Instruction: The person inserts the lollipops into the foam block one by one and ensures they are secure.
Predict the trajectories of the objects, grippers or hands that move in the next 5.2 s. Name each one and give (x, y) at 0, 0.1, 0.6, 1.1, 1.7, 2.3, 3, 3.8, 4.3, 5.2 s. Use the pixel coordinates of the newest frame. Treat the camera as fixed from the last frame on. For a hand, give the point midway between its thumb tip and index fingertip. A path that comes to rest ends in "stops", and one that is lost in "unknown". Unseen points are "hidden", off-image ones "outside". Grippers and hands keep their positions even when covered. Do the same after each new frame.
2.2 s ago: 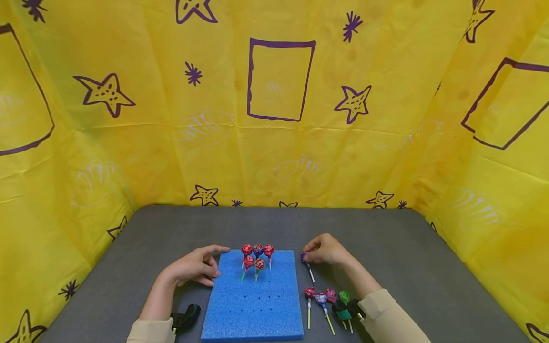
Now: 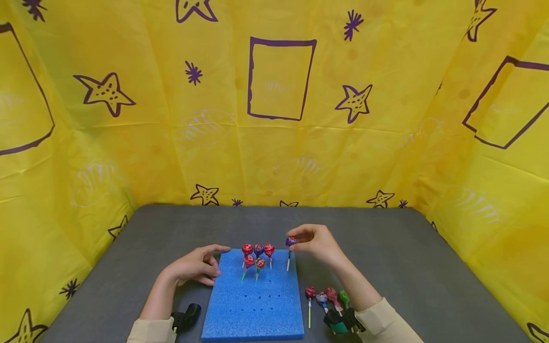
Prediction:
purple lollipop: (290, 248) (289, 248) (282, 249) (277, 259) (274, 262) (273, 265) stops
right hand: (286, 244) (285, 244) (278, 248) (272, 257) (268, 263) (267, 267) (265, 269) (268, 267) (287, 260) (325, 267)

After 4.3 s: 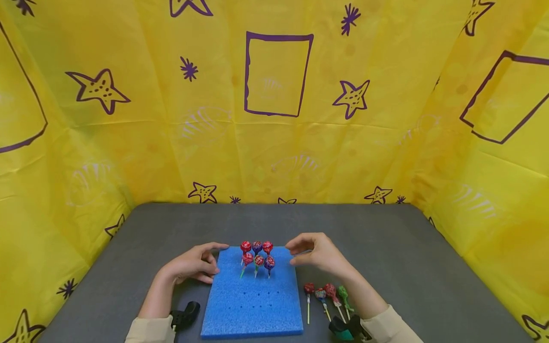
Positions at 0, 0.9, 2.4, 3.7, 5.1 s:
green lollipop: (343, 294) (343, 294) (345, 295) (343, 287) (309, 256)
right hand: (285, 257) (324, 264) (340, 296) (341, 288) (307, 256)

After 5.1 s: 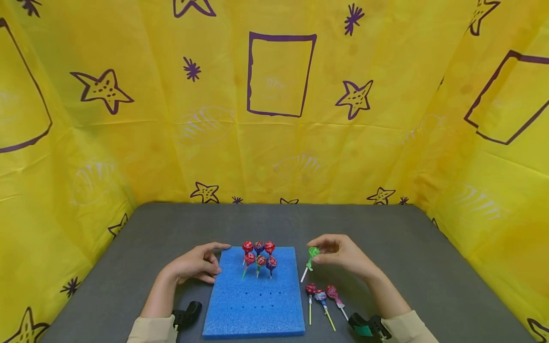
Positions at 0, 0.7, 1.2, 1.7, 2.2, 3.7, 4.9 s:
green lollipop: (311, 256) (291, 252) (279, 253) (265, 255) (255, 261) (250, 280) (251, 284)
right hand: (309, 256) (288, 249) (275, 250) (261, 251) (250, 259) (244, 281) (245, 284)

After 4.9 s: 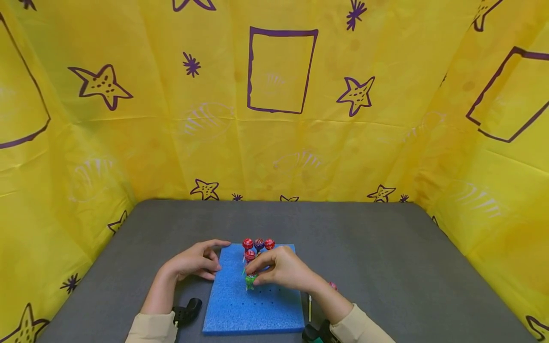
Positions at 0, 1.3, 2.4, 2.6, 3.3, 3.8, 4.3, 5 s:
right hand: (245, 281) (265, 259) (320, 263) (324, 267) (328, 282) (328, 291) stops

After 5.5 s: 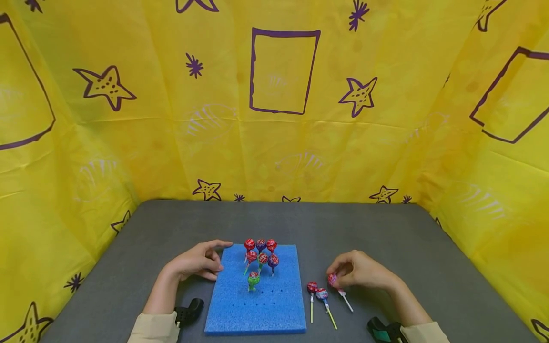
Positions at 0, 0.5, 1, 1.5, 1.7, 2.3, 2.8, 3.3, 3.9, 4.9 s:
pink lollipop: (336, 284) (331, 275) (327, 267) (320, 263) (316, 263) (301, 255) (290, 255) (277, 262) (269, 273) (266, 280)
right hand: (329, 285) (326, 275) (322, 268) (316, 265) (312, 264) (298, 256) (287, 255) (274, 263) (265, 274) (261, 281)

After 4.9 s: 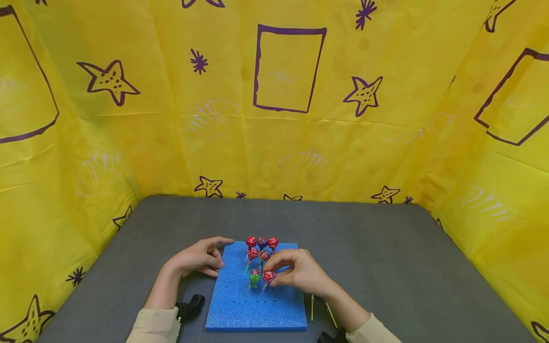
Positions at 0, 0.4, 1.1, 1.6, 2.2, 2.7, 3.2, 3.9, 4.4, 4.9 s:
right hand: (262, 279) (263, 279) (264, 277) (269, 273) (290, 267) (306, 266) (316, 275) (319, 289) (319, 293) (319, 296)

